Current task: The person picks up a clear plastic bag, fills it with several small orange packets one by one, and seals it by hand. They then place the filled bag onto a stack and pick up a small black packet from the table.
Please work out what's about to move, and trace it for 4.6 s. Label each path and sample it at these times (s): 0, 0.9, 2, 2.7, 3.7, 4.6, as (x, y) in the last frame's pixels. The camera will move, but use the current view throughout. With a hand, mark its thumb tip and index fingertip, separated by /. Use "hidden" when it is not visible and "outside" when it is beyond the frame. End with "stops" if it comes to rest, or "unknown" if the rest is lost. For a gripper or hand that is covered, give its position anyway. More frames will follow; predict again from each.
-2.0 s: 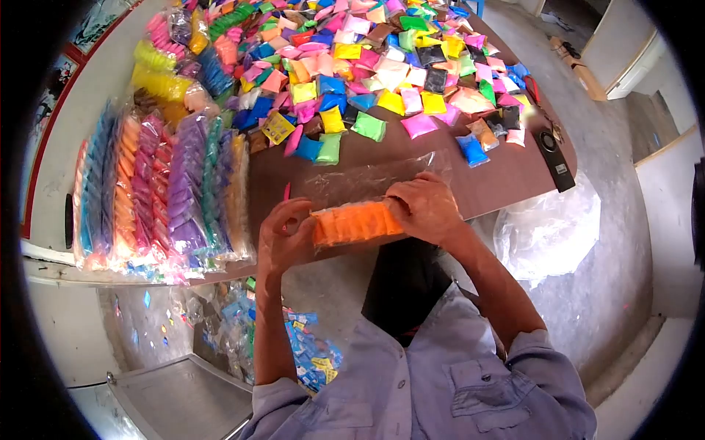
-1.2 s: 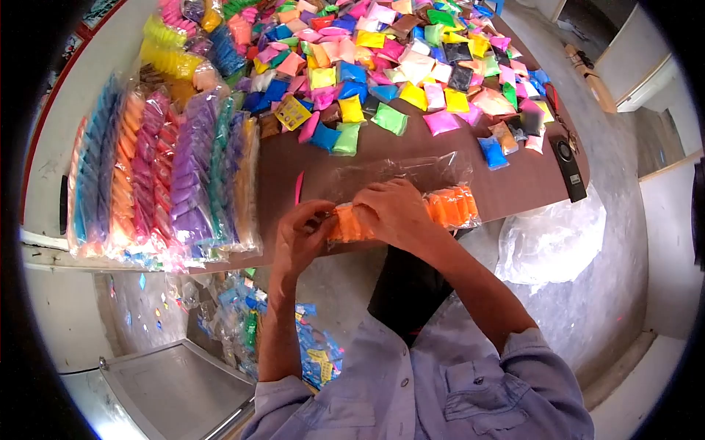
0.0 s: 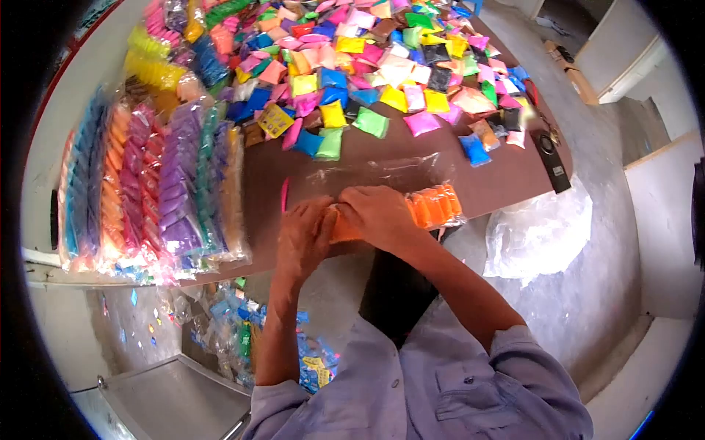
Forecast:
clear plastic bag of orange packets: (381, 211) (397, 215) (396, 215) (395, 216) (389, 223) (403, 220)
left hand: (330, 213)/(327, 201) (371, 208)/(369, 198) (397, 200)/(397, 194) (368, 171)/(361, 159) (329, 205)/(329, 198) (394, 212)/(390, 204)
right hand: (344, 207)/(348, 203) (428, 195)/(430, 192) (422, 195)/(421, 191) (420, 197)/(420, 189) (425, 194)/(435, 185) (433, 203)/(439, 199)

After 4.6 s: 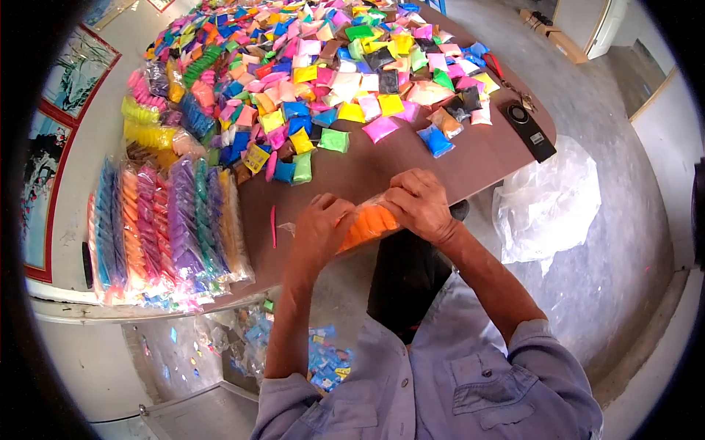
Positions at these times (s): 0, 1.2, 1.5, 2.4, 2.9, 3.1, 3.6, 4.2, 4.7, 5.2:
clear plastic bag of orange packets: (363, 223) (365, 221) (361, 222) (360, 229) (355, 247) (346, 250) (337, 241) (202, 233) (157, 225) (161, 220)
left hand: (355, 218)/(350, 211) (360, 242)/(359, 218) (350, 250)/(340, 229) (324, 266)/(306, 245) (311, 278)/(302, 264) (296, 271)/(300, 265) (285, 263)/(294, 265) (167, 288)/(181, 284) (144, 287)/(156, 275) (161, 278)/(170, 274)
right hand: (389, 202)/(391, 197) (399, 230)/(394, 202) (399, 228)/(395, 201) (416, 227)/(406, 203) (412, 217)/(410, 196) (391, 205)/(398, 196) (377, 205)/(380, 173) (211, 163)/(219, 141) (140, 165)/(153, 146) (145, 162)/(153, 154)

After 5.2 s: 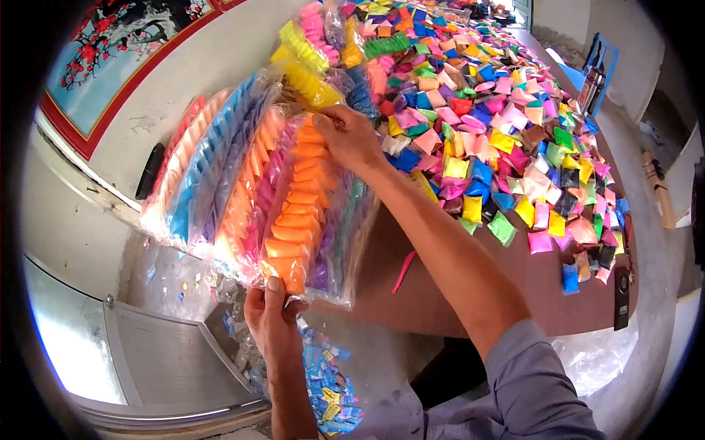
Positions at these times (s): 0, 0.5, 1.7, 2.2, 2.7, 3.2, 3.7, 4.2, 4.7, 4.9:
left hand: (267, 275)/(277, 271) (267, 293)/(250, 285) (318, 264)/(305, 221) (325, 260)/(302, 220) (312, 255)/(296, 215) (313, 256)/(296, 217) (313, 255)/(297, 216) (325, 273)/(287, 228) (415, 334)/(411, 313) (440, 335)/(437, 318)
right hand: (314, 120)/(322, 113) (328, 125)/(331, 122) (352, 172)/(360, 145) (343, 179)/(356, 150) (319, 213)/(332, 180) (355, 229)/(372, 204) (341, 234)/(356, 210) (440, 285)/(448, 266) (509, 307)/(517, 296) (512, 306)/(516, 298)

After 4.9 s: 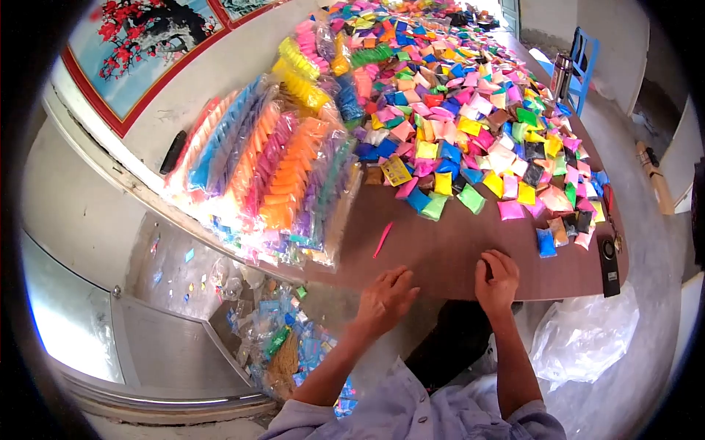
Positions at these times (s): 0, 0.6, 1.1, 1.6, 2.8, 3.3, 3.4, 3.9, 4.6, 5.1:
small black packet: (583, 221) (583, 221) (583, 221) (583, 221) (538, 238) (455, 260) (454, 260) (469, 260) (460, 261) (454, 262)
left hand: (414, 291)/(409, 272) (425, 259)/(421, 247) (422, 255)/(419, 243) (420, 254)/(419, 243) (425, 256)/(418, 243) (452, 259)/(442, 263) (452, 259)/(442, 266) (463, 271)/(457, 264) (458, 264)/(450, 267) (451, 257)/(447, 264)
right hand: (484, 264)/(486, 256) (486, 264)/(487, 258) (485, 264)/(487, 259) (486, 265)/(489, 261) (543, 241)/(545, 243) (462, 261)/(465, 248) (463, 259)/(465, 247) (473, 259)/(473, 254) (467, 263)/(468, 255) (461, 263)/(461, 254)

